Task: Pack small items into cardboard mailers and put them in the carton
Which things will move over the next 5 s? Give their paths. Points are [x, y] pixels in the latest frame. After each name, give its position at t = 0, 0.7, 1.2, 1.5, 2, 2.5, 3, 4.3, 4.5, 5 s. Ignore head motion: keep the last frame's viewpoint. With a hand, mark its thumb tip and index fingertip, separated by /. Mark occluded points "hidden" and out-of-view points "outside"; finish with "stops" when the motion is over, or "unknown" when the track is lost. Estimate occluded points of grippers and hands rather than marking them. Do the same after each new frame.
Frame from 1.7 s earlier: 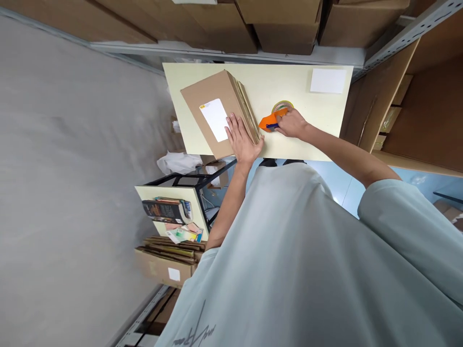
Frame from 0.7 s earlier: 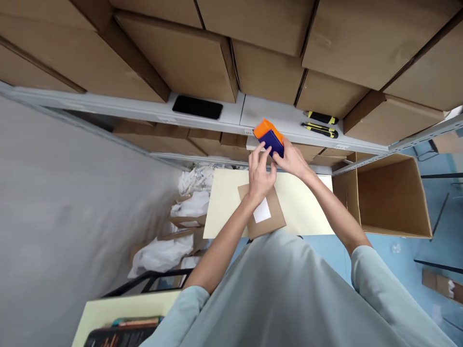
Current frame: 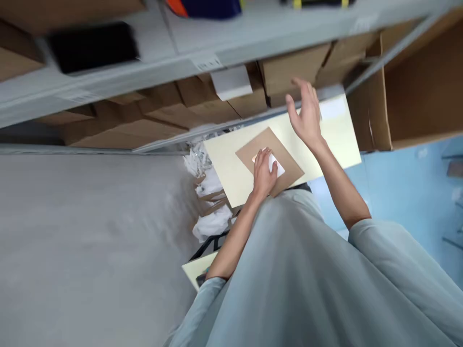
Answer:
brown cardboard mailer box: [270, 164] [275, 158] [281, 159] [292, 153] [300, 146] stops
white adhesive label with yellow corner: [332, 108] [332, 108] [332, 108] [332, 108] [332, 108] [327, 106] [327, 105] [315, 110] stops
left hand: [275, 161]/[274, 149] [296, 164]/[288, 153] [268, 131]/[256, 131] [265, 140]/[265, 150] [274, 132]/[265, 131] [319, 115]/[316, 113] [318, 116]/[311, 112] unknown
right hand: [288, 92]/[288, 80] [298, 159]/[289, 161] [308, 153]/[301, 151] [307, 134]/[309, 130] [331, 107]/[328, 109] [337, 109]/[333, 109] [340, 104]/[334, 108] [319, 117]/[313, 105] stops

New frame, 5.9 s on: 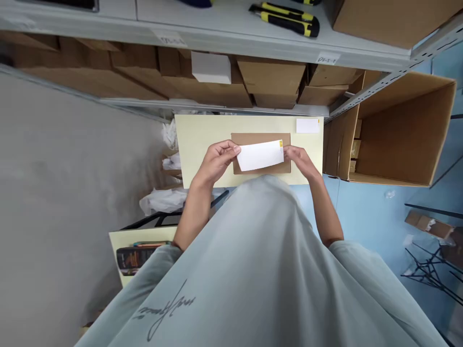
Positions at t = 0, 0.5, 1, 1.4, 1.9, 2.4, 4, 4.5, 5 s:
white adhesive label with yellow corner: [260, 155] [252, 139] [241, 138] [238, 137] [237, 161] [229, 161] [209, 159] [236, 160] [256, 153]
left hand: [243, 149]/[236, 153] [225, 153]/[231, 153] [218, 155]/[220, 155] [219, 153]/[218, 155] [231, 158]/[228, 159] [226, 165]/[224, 166] [143, 138]/[146, 139] [185, 136]/[184, 134] [242, 156]/[239, 161]
right hand: [283, 145]/[279, 154] [266, 148]/[275, 158] [253, 147]/[266, 157] [252, 144]/[264, 156] [236, 155]/[244, 157] [230, 160]/[232, 165] [222, 164]/[227, 167] [242, 160]/[246, 164] [249, 171]/[249, 175]

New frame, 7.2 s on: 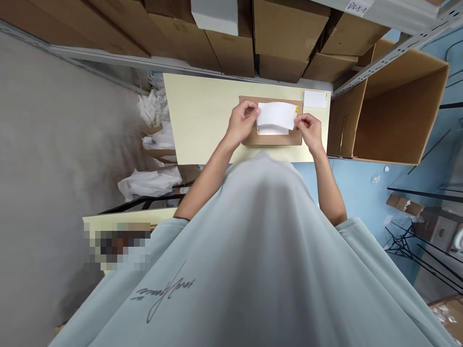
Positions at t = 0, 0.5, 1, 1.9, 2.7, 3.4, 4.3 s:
white adhesive label with yellow corner: [277, 116] [273, 124] [273, 124] [272, 125] [271, 125] hidden [272, 126]
left hand: [266, 108]/[256, 112] [260, 120]/[255, 122] stops
right hand: [293, 119]/[296, 123] [285, 122]/[291, 127] [285, 122]/[288, 127] [286, 123]/[288, 128] [285, 125]/[288, 129] [276, 125]/[274, 117] [281, 130]/[282, 117]

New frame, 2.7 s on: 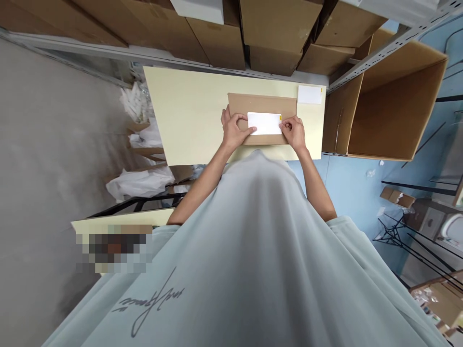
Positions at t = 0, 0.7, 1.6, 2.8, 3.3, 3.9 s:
brown cardboard mailer box: [262, 120] [262, 120] [262, 120] [274, 141] [305, 163] [413, 125]
white adhesive label with yellow corner: [264, 123] hidden [264, 125] [280, 121] [317, 146] [427, 127]
right hand: [278, 124]/[281, 127] [269, 124]/[266, 115] [274, 129]/[276, 115] [299, 150]/[303, 138] [328, 186]/[338, 168] [406, 155]/[399, 156]

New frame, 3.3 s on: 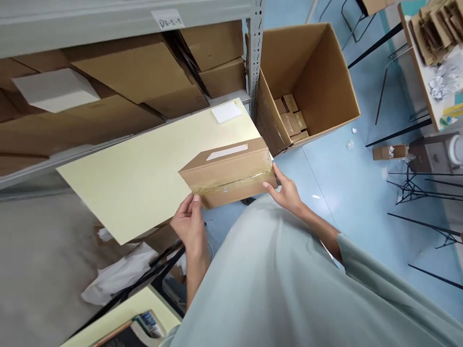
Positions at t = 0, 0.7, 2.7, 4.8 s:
brown cardboard mailer box: [229, 173] [327, 78] [272, 95] hidden
white adhesive label with yellow corner: [227, 151] [341, 74] hidden hidden
left hand: [197, 194]/[194, 190] [334, 84]/[327, 76] [286, 98]/[287, 98] outside
right hand: [263, 183]/[269, 160] [342, 109]/[340, 113] [276, 93]/[274, 101] outside

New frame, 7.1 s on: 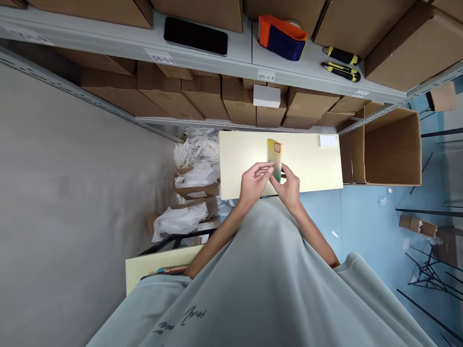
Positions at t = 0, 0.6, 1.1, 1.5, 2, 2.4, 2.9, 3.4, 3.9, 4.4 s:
small yellow and green booklet: [275, 160] [298, 147] [317, 146] [318, 152] [320, 153] [290, 155] [242, 154] [226, 138] stops
left hand: [273, 168]/[271, 165] [295, 154]/[286, 153] [320, 156]/[310, 150] [320, 158]/[307, 157] [317, 166]/[307, 157] [292, 170]/[289, 167] [249, 171]/[247, 163] [229, 159]/[232, 149] [163, 214]/[156, 219] [179, 188]/[177, 185]
right hand: [269, 171]/[272, 163] [306, 151]/[300, 147] [328, 152]/[314, 151] [333, 154]/[321, 152] [328, 159]/[316, 156] [302, 165]/[298, 158] [245, 155]/[248, 155] unknown

